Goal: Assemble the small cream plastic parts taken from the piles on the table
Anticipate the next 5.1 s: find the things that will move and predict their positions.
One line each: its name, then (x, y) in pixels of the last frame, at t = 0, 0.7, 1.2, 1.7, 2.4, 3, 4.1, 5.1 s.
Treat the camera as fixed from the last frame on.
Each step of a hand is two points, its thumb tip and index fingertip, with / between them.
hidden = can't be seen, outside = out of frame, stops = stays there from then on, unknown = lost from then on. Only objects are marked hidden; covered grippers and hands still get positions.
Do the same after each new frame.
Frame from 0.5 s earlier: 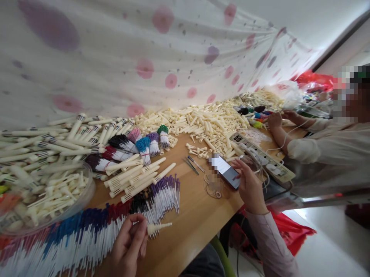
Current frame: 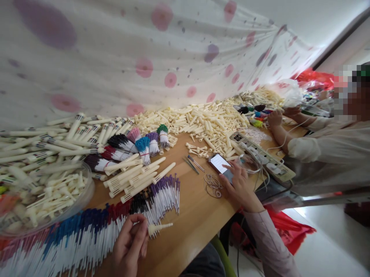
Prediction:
cream plastic stemmed pen part: (158, 229) (157, 229) (156, 228) (157, 228) (157, 229) (159, 229) (162, 240) (155, 227)
left hand: (148, 220)/(147, 221) (147, 221)/(145, 221) (145, 221)/(144, 222) (146, 220)/(144, 223) (146, 220)/(145, 222) (149, 220)/(149, 224) (155, 228)/(155, 228) (146, 226)/(148, 226)
right hand: (221, 175)/(224, 162) (223, 175)/(234, 158) (217, 177)/(224, 161) (223, 179)/(233, 162) (203, 199)/(196, 201) (175, 233)/(174, 214) (161, 235)/(170, 247) (158, 230)/(156, 233)

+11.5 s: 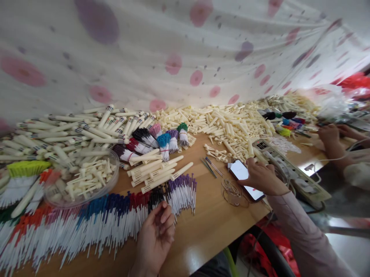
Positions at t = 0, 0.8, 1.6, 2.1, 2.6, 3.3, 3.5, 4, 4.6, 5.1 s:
cream plastic stemmed pen part: hidden hidden hidden (195, 187) (185, 219) (181, 222) (182, 221) (180, 222) (181, 223) (181, 228)
left hand: (160, 206)/(162, 208) (166, 205)/(168, 211) (162, 215)/(168, 215) (169, 213)/(171, 208) (171, 218)/(172, 216) (172, 220)/(174, 221) (172, 219)/(174, 220) (174, 220)/(176, 221) (174, 222)/(174, 221) (176, 222)/(178, 224)
right hand: (239, 180)/(245, 168) (206, 194)/(207, 200) (209, 154)/(212, 157) (198, 190)/(197, 191) (188, 221)/(186, 220) (186, 220)/(185, 229) (182, 224)/(182, 225) (183, 219)/(188, 241) (182, 226)/(180, 234) (183, 221)/(190, 248)

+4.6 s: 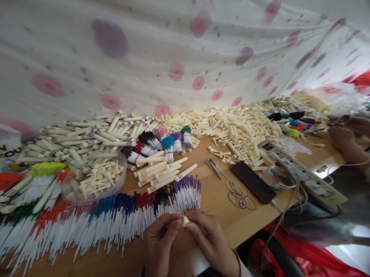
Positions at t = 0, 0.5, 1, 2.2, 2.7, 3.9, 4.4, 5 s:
cream plastic stemmed pen part: (186, 222) (185, 225) (186, 214) (182, 238) (177, 236) (177, 251) (173, 242) (176, 237)
left hand: (179, 220)/(179, 220) (180, 219)/(183, 222) (160, 209)/(179, 212) unknown
right hand: (186, 223)/(184, 232) (187, 218)/(195, 246) (188, 218)/(183, 231) (186, 234)/(187, 248) (188, 233)/(188, 250) (185, 236)/(191, 262) (180, 238)/(182, 257) (180, 231)/(186, 249)

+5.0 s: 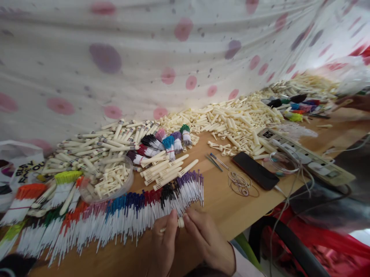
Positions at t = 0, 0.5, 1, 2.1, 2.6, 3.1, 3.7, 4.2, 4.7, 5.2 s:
cream plastic stemmed pen part: (179, 223) (184, 226) (182, 227) (185, 224) (187, 226) (188, 229) (191, 228) (188, 227) (189, 225) hidden
left hand: (178, 210)/(176, 238) (180, 217)/(186, 237) (178, 213)/(179, 242) (181, 217)/(185, 220) (181, 220)/(187, 231) (183, 224)/(187, 221) (186, 222)/(196, 231) unknown
right hand: (182, 216)/(190, 233) (183, 211)/(194, 228) (186, 216)/(192, 234) (189, 219)/(195, 233) (191, 216)/(198, 231) (190, 217)/(198, 233) (191, 213)/(197, 232) (193, 218)/(190, 231) (191, 213)/(196, 231) (131, 178)/(139, 179)

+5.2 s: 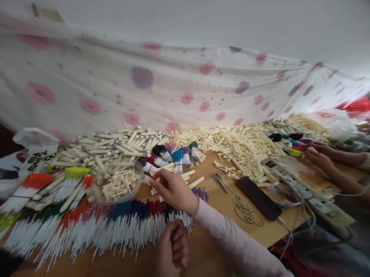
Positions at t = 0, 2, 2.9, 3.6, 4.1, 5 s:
left hand: (181, 219)/(173, 239) (180, 223)/(181, 219) (191, 229)/(191, 227) (187, 225)/(187, 231) (185, 223)/(182, 230) (189, 229)/(188, 234)
right hand: (150, 184)/(155, 187) (199, 223)/(201, 226) (205, 222)/(202, 225) (203, 222)/(200, 231) (201, 226)/(199, 228) (201, 229)/(203, 246)

